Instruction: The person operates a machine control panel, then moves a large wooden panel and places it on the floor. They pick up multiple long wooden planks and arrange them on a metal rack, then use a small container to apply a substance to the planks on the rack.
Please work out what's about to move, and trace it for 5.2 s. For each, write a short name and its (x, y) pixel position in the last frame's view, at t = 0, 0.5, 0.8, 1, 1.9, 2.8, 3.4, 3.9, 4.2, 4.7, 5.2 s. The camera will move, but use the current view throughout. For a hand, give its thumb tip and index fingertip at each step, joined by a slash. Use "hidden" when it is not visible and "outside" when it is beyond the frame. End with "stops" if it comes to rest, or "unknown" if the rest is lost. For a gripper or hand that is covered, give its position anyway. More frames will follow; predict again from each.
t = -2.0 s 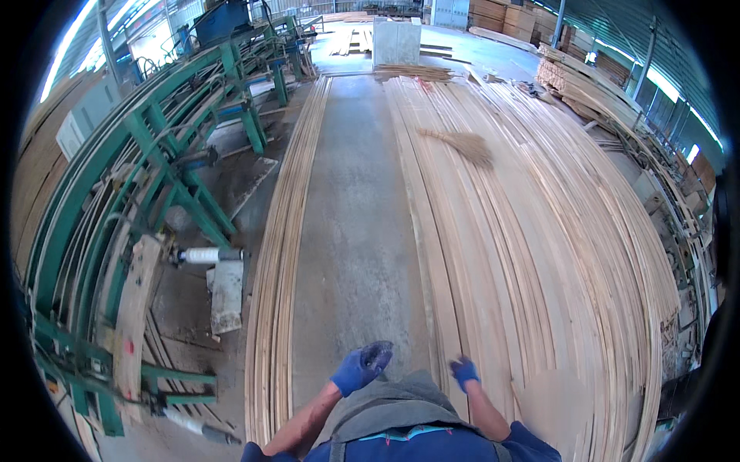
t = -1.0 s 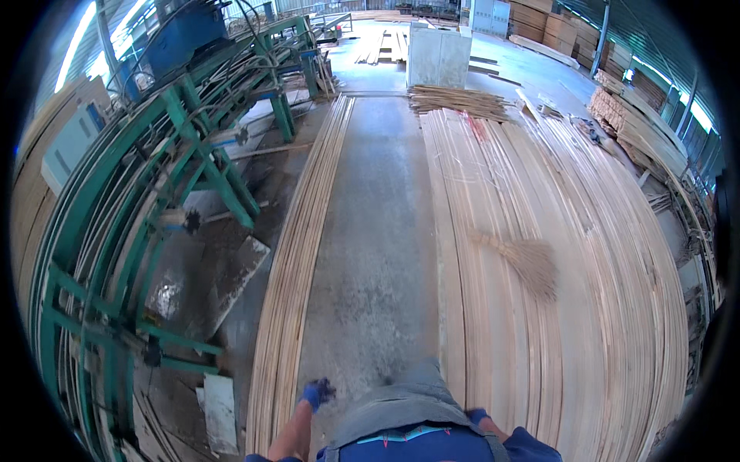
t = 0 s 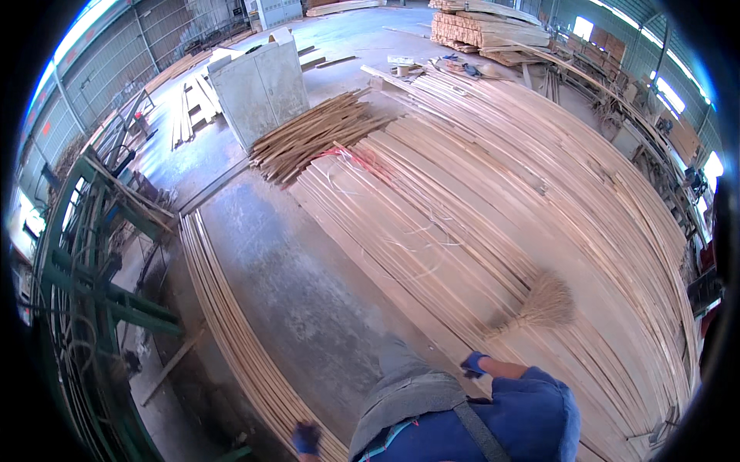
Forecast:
left hand: (302, 417)/(309, 415) (266, 334)/(269, 336) (231, 282)/(230, 283) (188, 234)/(192, 236) (182, 176)/(187, 180) (175, 147)/(177, 147) (156, 143)/(157, 143) (158, 139)/(161, 139) (158, 143)/(158, 143) (152, 134)/(154, 135) (166, 121)/(167, 123)
right hand: (459, 367)/(463, 372) (309, 220)/(311, 226) (290, 210)/(294, 214) (297, 205)/(299, 211) (191, 128)/(192, 131) (182, 115)/(184, 117) (202, 114)/(201, 113) (188, 107)/(189, 108) (176, 109)/(176, 110) (189, 114)/(188, 116) (208, 109)/(208, 112)

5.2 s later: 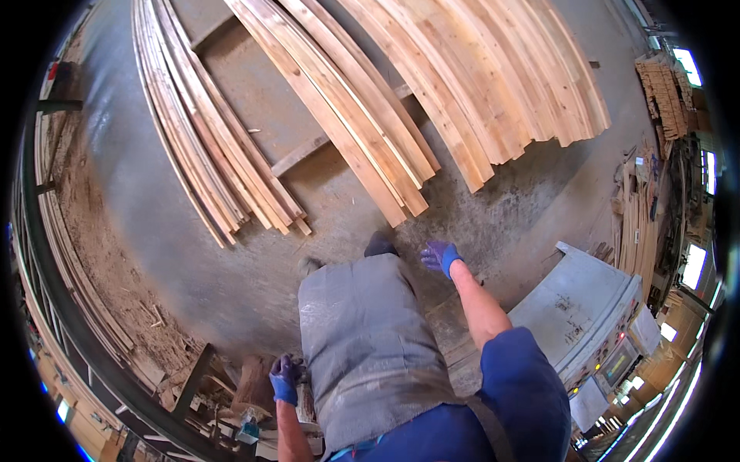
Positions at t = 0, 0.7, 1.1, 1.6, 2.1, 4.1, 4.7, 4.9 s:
long reddish wooden plank: (314, 104) (334, 130) (318, 109) (299, 87) (314, 88) (121, 247) (81, 234) (67, 211)
long pale wooden plank: hidden (358, 137) (358, 137) (358, 137) (328, 95) (136, 228) (95, 218) (77, 199)
left hand: (285, 357)/(291, 356) (342, 264)/(334, 256) (336, 261)/(329, 253) (342, 273)/(334, 267) (410, 217)/(412, 226) (239, 432)/(248, 427) (149, 392)/(157, 392) (94, 321)/(111, 322)
right hand: (429, 240)/(425, 246) (413, 225)/(411, 232) (403, 216)/(402, 220) (409, 232)/(410, 233) (419, 241)/(419, 241) (167, 327)/(175, 323) (120, 335)/(134, 333) (112, 358)/(125, 359)

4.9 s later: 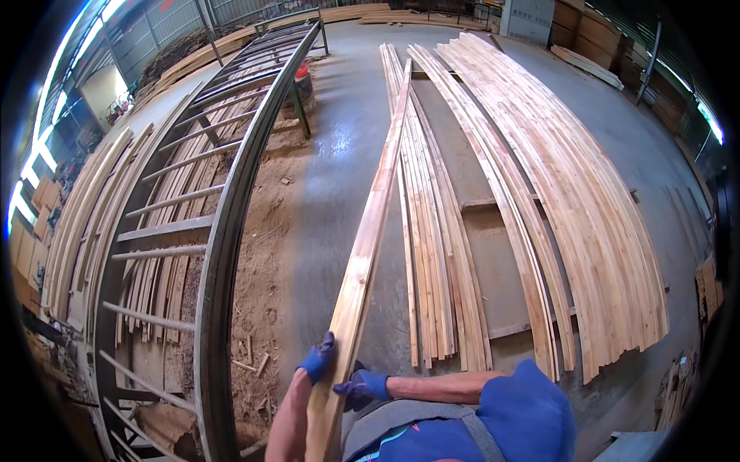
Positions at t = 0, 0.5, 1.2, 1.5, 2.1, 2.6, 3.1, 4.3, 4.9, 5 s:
long reddish wooden plank: (372, 225) (321, 207) (315, 152) (317, 149) (333, 115) (316, 109) (254, 119) (210, 151) (206, 135) (206, 134)
long pale wooden plank: (380, 229) (329, 209) (325, 160) (326, 157) (346, 124) (327, 114) (264, 121) (220, 144) (217, 128) (217, 128)
left hand: (331, 336)/(335, 353) (253, 378)/(251, 371) (251, 284)/(240, 288) (246, 309)/(238, 311) (264, 279)/(254, 288) (265, 285)/(255, 295) (254, 357)/(242, 367) (183, 347)/(165, 342) (193, 346)/(171, 345) (192, 345)/(171, 345)
right hand: (335, 388)/(341, 398) (341, 233)/(333, 248) (316, 178)/(298, 189) (323, 171)/(302, 181) (344, 163)/(334, 176) (323, 144)/(312, 157) (257, 143)/(243, 153) (209, 168)/(211, 176) (197, 176)/(201, 183) (198, 178)/(201, 185)

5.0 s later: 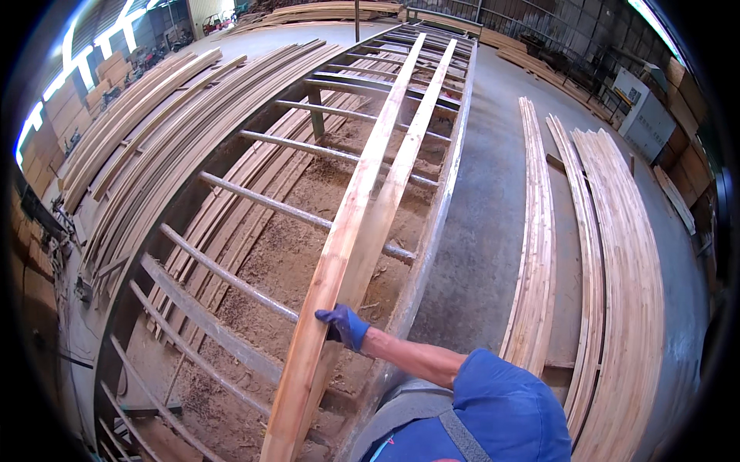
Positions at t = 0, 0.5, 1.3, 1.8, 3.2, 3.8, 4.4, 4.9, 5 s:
long reddish wooden plank: (350, 214) (278, 213) (207, 233) stops
long pale wooden plank: (380, 217) (380, 217) (368, 241) (383, 258) (290, 409) (310, 428) (358, 301) (342, 256) (320, 259)
left hand: outside (207, 447)/(178, 437) (290, 458)/(270, 450) outside (295, 439)/(283, 441) (317, 456)/(295, 451) (296, 460)/(259, 448) outside/(244, 460) (271, 459)/(233, 444)
right hand: (317, 311)/(314, 311) (310, 327)/(307, 316) (330, 365)/(322, 350) (350, 366)/(351, 348) (338, 323)/(329, 319) (379, 341)/(348, 330) (403, 229)/(393, 238) (343, 251)/(344, 251) (327, 232)/(329, 233)

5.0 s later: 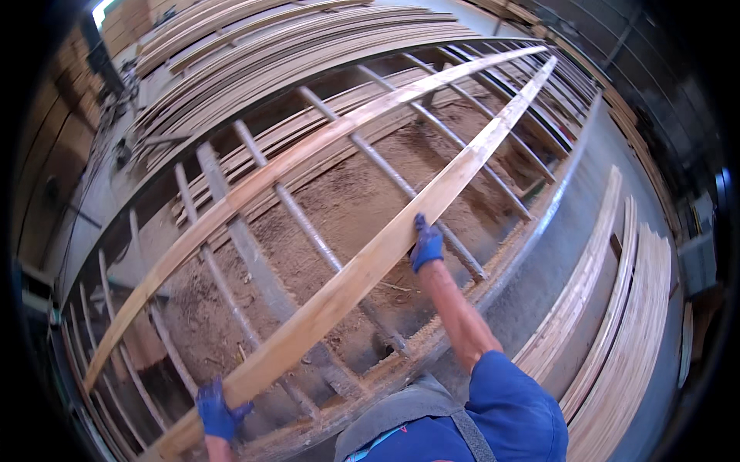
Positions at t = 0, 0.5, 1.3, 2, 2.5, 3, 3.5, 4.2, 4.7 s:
long reddish wooden plank: (289, 159) (289, 159) (322, 141) (408, 180) (446, 179) (451, 240) (447, 268) (455, 271) (281, 434)
long pale wooden plank: (399, 234) (318, 187) (348, 149) stops
left hand: (251, 408)/(220, 378) (241, 277)/(223, 250) (198, 245)/(183, 242) (235, 349)/(237, 345) (253, 402)/(233, 379) (218, 405)/(218, 405) (234, 401)/(231, 397) (300, 451)/(291, 450) (335, 440)/(314, 430)
right hand: (420, 212)/(419, 213) (370, 255)/(367, 247) (348, 264)/(346, 255) (412, 211)/(394, 215) (432, 211)/(420, 206) (428, 279)/(416, 280) (417, 327)/(414, 332) (410, 350)/(412, 343) (408, 380)/(394, 363)

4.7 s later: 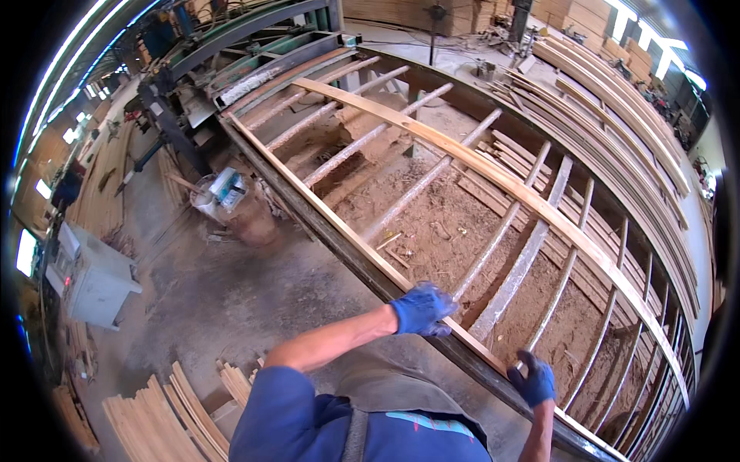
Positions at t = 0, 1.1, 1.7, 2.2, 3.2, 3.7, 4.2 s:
long reddish wooden plank: (395, 277) (317, 204) stops
long pale wooden plank: (515, 187) (442, 120) hidden hidden hidden hidden hidden
bundle of narrow wooden planks: outside outside outside outside (318, 418) (314, 420) (296, 457)
left hand: (443, 326)/(445, 306) (256, 344)/(261, 344) (254, 377)/(263, 374) (269, 388)/(273, 381) (286, 382)/(286, 373) (276, 384)/(279, 375) (252, 396)/(256, 390)
right hand: (510, 371)/(521, 355) (444, 142)/(456, 131) (209, 220)/(202, 221) (221, 353)/(225, 350) (263, 364)/(265, 357) (255, 362)/(258, 358) (230, 377)/(230, 376)

